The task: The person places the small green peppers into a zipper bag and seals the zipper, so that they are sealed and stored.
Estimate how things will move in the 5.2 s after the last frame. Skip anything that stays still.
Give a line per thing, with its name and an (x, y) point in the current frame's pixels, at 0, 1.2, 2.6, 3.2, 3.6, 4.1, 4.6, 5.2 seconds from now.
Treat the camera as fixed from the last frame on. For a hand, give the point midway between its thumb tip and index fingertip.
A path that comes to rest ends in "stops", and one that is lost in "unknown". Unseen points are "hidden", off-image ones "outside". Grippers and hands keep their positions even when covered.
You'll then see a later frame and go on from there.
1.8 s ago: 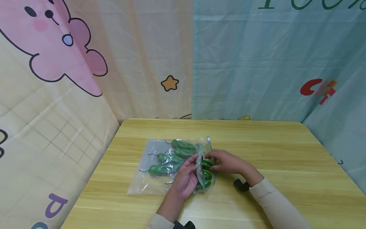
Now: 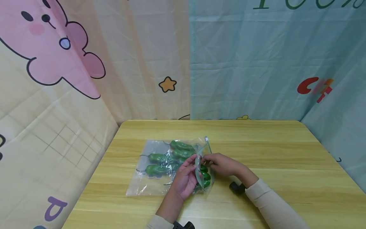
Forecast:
left hand: (195, 161) (198, 163) (213, 184) (212, 191) (213, 194) (213, 197) (210, 203) (209, 196)
right hand: (205, 166) (211, 142) (208, 140) (210, 140) stops

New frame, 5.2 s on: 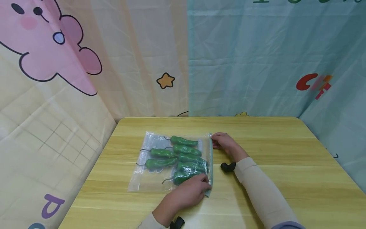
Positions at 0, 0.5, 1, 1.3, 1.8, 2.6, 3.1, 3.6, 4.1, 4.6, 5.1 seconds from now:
small green pepper: (191, 159) (191, 159) (191, 159) (192, 160) (193, 160) (194, 160) (196, 161) stops
left hand: (208, 193) (211, 196) (209, 189) (206, 167) (210, 140) (208, 133) stops

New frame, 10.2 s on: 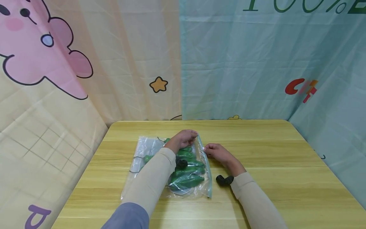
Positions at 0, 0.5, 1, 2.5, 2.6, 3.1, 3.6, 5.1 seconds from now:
right hand: (203, 152) (203, 153) (203, 154) (204, 159) (204, 159) (205, 160) (205, 162) (207, 165)

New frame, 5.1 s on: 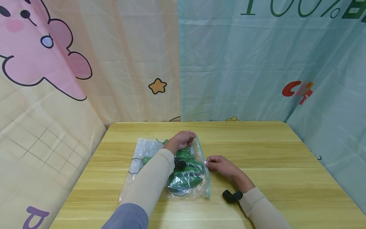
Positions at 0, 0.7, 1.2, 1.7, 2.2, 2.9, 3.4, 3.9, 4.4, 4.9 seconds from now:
right hand: (205, 166) (205, 168) (206, 169) (206, 171) (207, 172) (208, 175) (208, 176) (209, 178) (208, 180) (210, 181)

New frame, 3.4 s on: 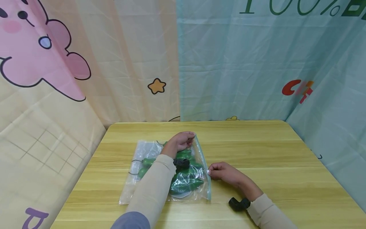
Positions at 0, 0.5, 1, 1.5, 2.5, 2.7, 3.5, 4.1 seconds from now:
right hand: (208, 176) (208, 178) (208, 180) (209, 181) (211, 185) (212, 186) (214, 191) (216, 195)

